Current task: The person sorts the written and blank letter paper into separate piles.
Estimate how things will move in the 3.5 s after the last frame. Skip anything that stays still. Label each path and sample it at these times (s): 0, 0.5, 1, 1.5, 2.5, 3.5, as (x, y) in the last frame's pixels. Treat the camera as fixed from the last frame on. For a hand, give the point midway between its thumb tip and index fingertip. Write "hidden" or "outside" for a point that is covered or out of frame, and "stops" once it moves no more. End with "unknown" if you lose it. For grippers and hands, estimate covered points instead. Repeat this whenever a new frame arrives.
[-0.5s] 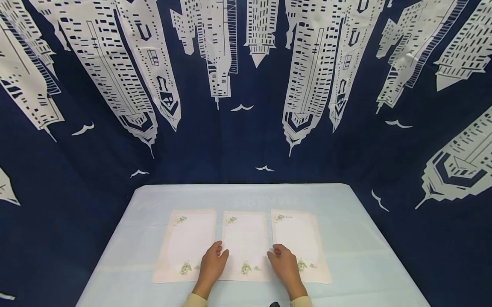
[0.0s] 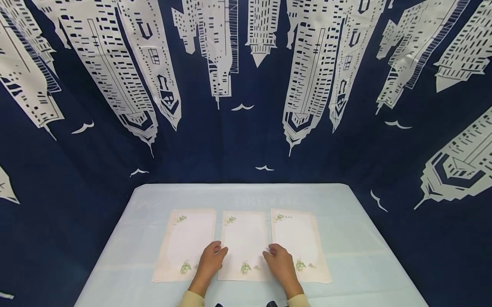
pink floral letter paper: (244, 245) (243, 244) (243, 244) (243, 245) (211, 236) (188, 242)
left hand: (229, 245) (227, 243) (226, 243) (225, 244) (190, 242) (166, 248)
right hand: (271, 250) (271, 248) (270, 246) (271, 245) (240, 237) (219, 239)

